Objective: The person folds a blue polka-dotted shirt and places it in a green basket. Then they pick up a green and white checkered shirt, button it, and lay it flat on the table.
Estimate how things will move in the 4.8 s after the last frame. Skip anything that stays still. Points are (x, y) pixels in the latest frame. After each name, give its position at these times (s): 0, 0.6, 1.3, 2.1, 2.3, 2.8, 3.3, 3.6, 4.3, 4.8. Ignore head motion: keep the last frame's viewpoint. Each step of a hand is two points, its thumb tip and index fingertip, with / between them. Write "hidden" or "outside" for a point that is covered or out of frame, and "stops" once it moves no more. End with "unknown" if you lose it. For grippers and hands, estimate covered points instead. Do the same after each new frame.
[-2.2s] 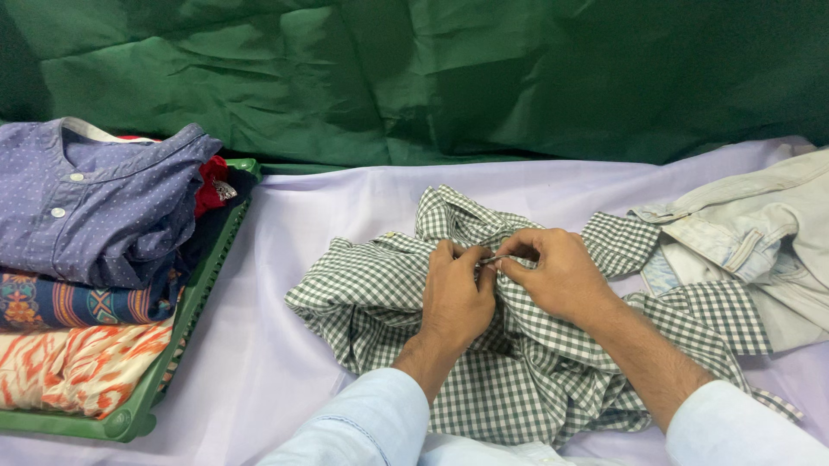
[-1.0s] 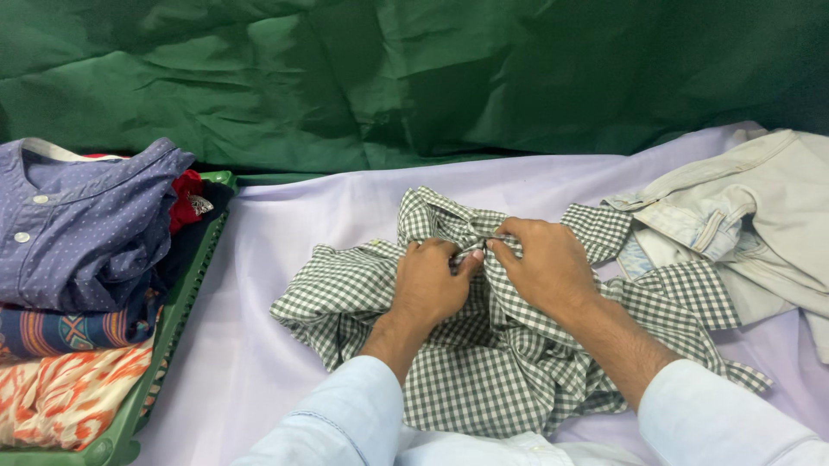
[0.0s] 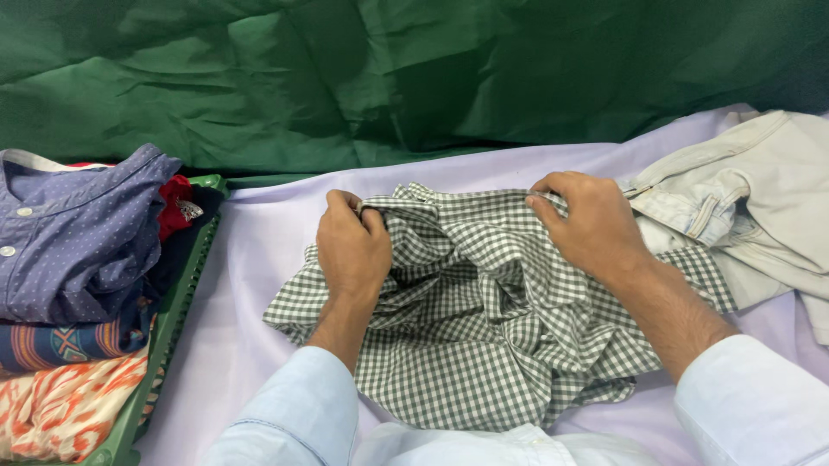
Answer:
left hand: (367, 212)/(355, 208) (443, 262)/(435, 268) (440, 249)/(433, 258) (464, 245)/(461, 242) (466, 246)/(462, 244) (469, 248)/(448, 247) (469, 256)/(449, 249) (459, 251)/(454, 243) (468, 246)/(465, 242) (476, 255)/(458, 241)
right hand: (530, 205)/(537, 197) (499, 232)/(513, 227) (490, 215)/(501, 215) (473, 239)/(476, 233) (473, 243)/(477, 238) (474, 249)/(474, 240) (477, 255)/(470, 244) (472, 256)/(480, 241) (484, 252)/(488, 241) (480, 252)/(482, 245)

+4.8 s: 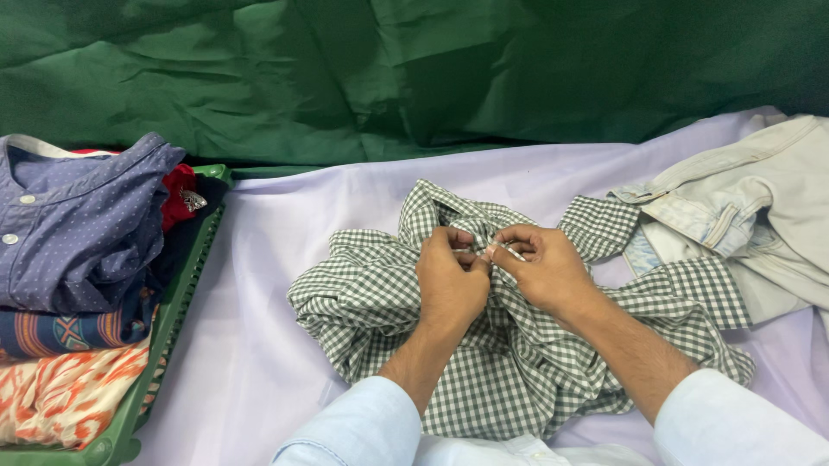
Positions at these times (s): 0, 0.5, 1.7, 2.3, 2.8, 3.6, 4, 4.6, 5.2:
left hand: (485, 255)/(466, 241) (494, 260)/(486, 269) (483, 255)/(476, 265) (481, 254)/(472, 262) (490, 278)/(481, 249) (463, 268)/(476, 250) (466, 260)/(476, 243) (492, 253)/(473, 254) (452, 250)/(450, 240)
right hand: (489, 252)/(491, 245) (496, 248)/(495, 242) (494, 251)/(496, 251) (493, 254)/(490, 243) (494, 258)/(501, 255) (497, 245)/(504, 232) (498, 246)/(507, 231) (512, 229)/(524, 229) (508, 225)/(527, 223)

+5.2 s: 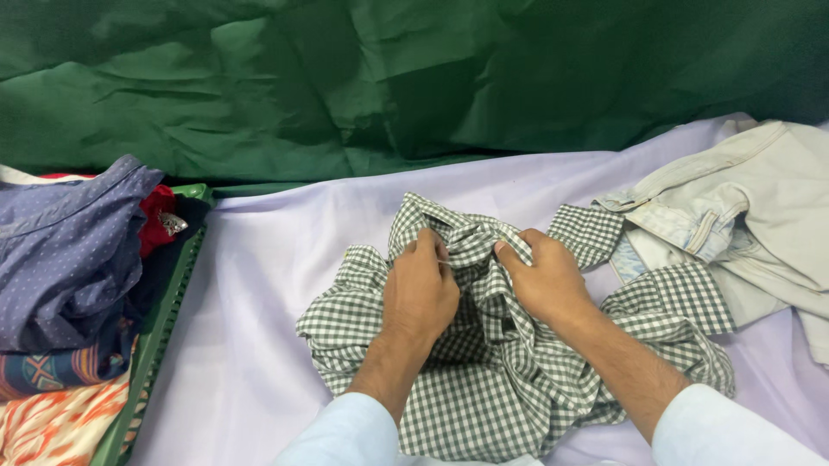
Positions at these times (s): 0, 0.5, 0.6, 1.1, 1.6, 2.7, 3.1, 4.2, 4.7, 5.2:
left hand: (442, 267)/(439, 256) (479, 258)/(465, 253) (442, 216)/(430, 214) (395, 227)/(386, 229) (367, 206)/(394, 212) (402, 255)/(393, 263) (423, 227)/(406, 234) (484, 258)/(481, 272) (479, 274)/(471, 280) (473, 281)/(471, 286)
right hand: (498, 240)/(517, 236) (525, 224)/(528, 227) (524, 213)/(528, 213) (499, 273)/(507, 270) (542, 216)/(550, 218) (512, 260)/(531, 239) (496, 246)/(502, 234) (490, 259)/(493, 262) (484, 272)/(489, 269) (483, 280)/(488, 273)

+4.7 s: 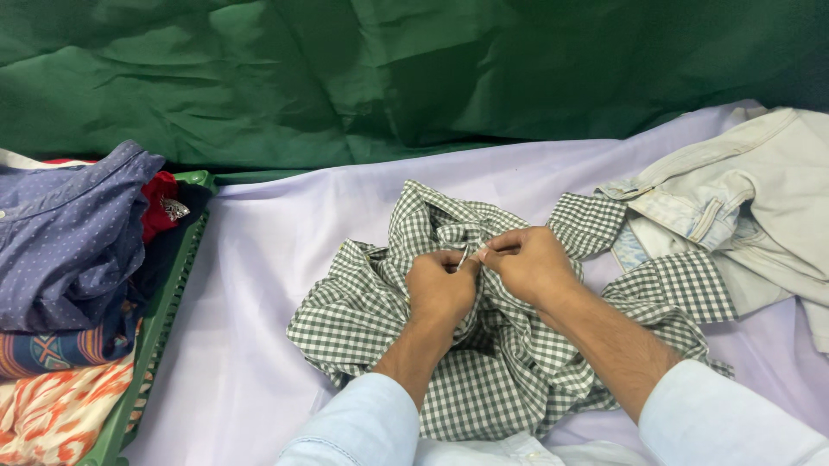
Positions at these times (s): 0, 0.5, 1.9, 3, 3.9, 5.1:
left hand: (477, 257)/(469, 264) (471, 264)/(469, 270) (476, 257)/(468, 254) (471, 257)/(467, 263) (467, 261)/(463, 263) (385, 254)/(362, 265)
right hand: (482, 256)/(486, 254) (481, 264)/(485, 258) (484, 256)/(479, 250) (484, 261)/(486, 259) (478, 265)/(480, 258) (498, 275)/(507, 270)

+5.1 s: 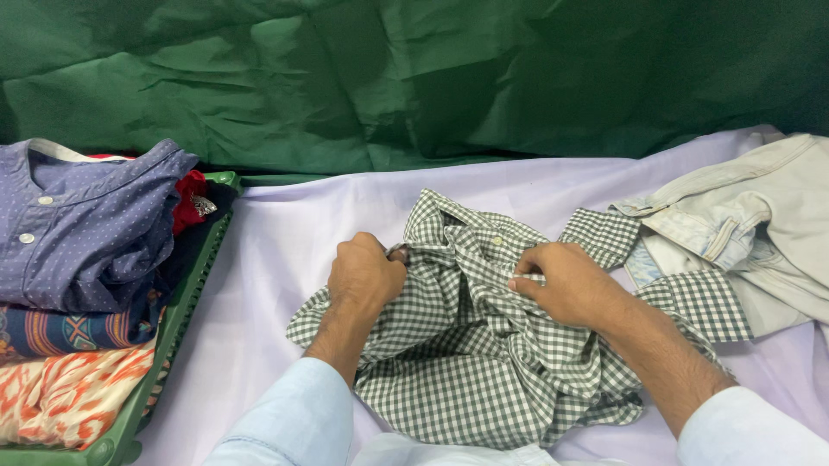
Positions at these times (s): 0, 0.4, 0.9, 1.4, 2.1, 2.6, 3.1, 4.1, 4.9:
left hand: (403, 254)/(380, 263) (469, 206)/(465, 233) (485, 247)/(468, 262) (477, 249)/(466, 264) (484, 244)/(485, 258) (487, 244)/(488, 258) (482, 248)/(467, 247) (489, 253)/(473, 252) (489, 268)/(475, 269)
right hand: (513, 280)/(522, 276) (511, 207)/(506, 222) (493, 252)/(495, 243) (489, 262)/(488, 255) (493, 260)/(494, 247) (496, 257)/(496, 259) (494, 253)/(492, 250) (500, 262)/(502, 260) (518, 258)/(523, 250)

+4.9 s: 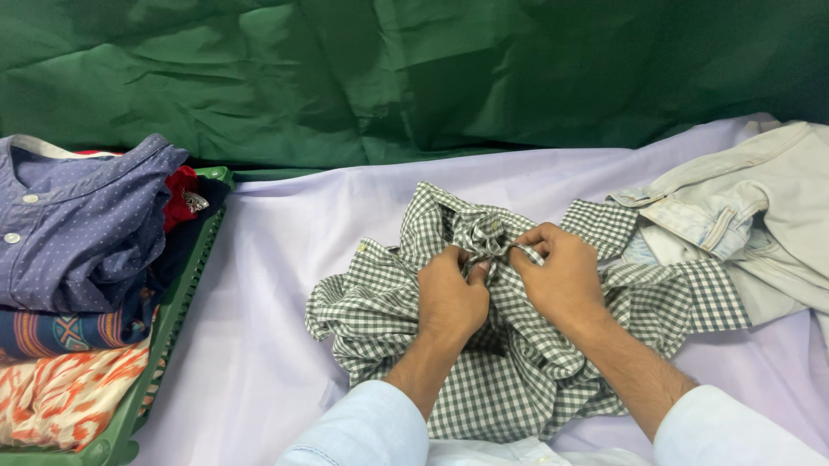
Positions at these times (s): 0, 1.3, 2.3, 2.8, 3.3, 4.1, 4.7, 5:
left hand: (484, 266)/(470, 267) (458, 244)/(460, 265) (426, 250)/(417, 247) (433, 278)/(425, 258) (451, 244)/(443, 228) (487, 257)/(471, 259) (477, 256)/(471, 264) (471, 256)/(459, 258)
right hand: (513, 255)/(518, 247) (525, 230)/(530, 237) (521, 248)/(531, 241) (505, 253)/(523, 251) (518, 209)/(526, 220) (486, 241)/(491, 250) (487, 256)/(492, 249) (483, 261)/(488, 255)

